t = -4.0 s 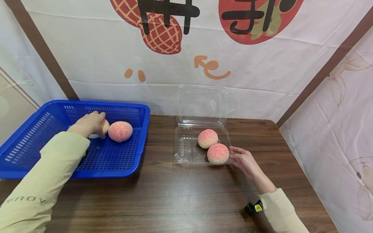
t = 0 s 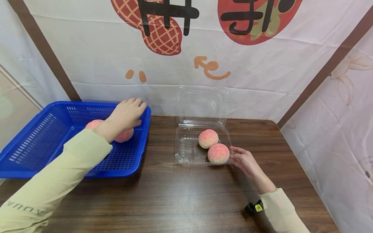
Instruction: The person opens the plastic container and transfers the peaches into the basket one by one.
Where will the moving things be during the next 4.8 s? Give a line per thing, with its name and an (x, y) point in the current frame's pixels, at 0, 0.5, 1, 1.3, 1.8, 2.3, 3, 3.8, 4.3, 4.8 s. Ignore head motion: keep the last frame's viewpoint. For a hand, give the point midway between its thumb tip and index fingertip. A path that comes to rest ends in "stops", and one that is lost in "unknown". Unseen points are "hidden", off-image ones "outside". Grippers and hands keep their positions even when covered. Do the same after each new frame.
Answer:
left hand: (135, 114) (143, 113) (151, 113) (155, 113) (161, 114) (166, 113) (171, 113) (178, 117) (183, 121) (187, 123)

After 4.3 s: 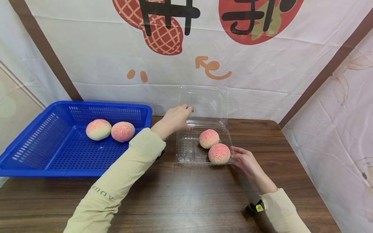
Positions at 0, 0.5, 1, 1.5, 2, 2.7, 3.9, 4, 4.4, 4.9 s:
pink and cream peach: (209, 138) (209, 138) (209, 138) (209, 138) (209, 138) (209, 138) (209, 139) (209, 139) (208, 139) (202, 142)
left hand: (184, 120) (187, 123) (191, 126) (195, 130) (197, 133) (201, 136) (206, 141) (206, 141) (205, 141) (200, 144)

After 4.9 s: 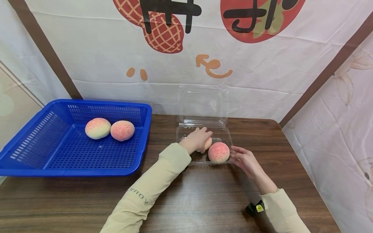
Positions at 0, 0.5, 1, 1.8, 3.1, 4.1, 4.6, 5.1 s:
pink and cream peach: (202, 141) (199, 143) (197, 142) (199, 138) (199, 134) (195, 127) (190, 122) (185, 120)
left hand: (200, 143) (196, 145) (195, 144) (196, 142) (196, 139) (193, 128) (187, 123) (181, 121)

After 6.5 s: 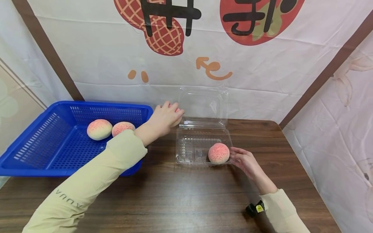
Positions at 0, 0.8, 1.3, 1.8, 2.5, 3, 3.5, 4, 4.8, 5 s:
pink and cream peach: (171, 117) (161, 116) (154, 116) (147, 116) (138, 117) (133, 116) (126, 115) (120, 114) (110, 113) (107, 112)
left hand: (172, 116) (158, 117) (151, 117) (144, 118) (134, 120) (130, 119) (125, 118) (118, 116) (109, 116) (107, 115)

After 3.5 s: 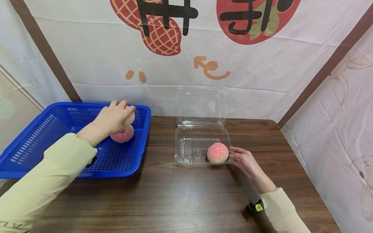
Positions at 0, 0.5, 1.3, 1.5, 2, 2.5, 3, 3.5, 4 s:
pink and cream peach: (124, 116) (118, 115) (108, 113) (105, 112) (98, 112) (94, 111) (88, 112) (83, 113) (77, 117)
left hand: (123, 118) (116, 117) (106, 117) (105, 116) (98, 114) (93, 110) (88, 109) (82, 112) (77, 115)

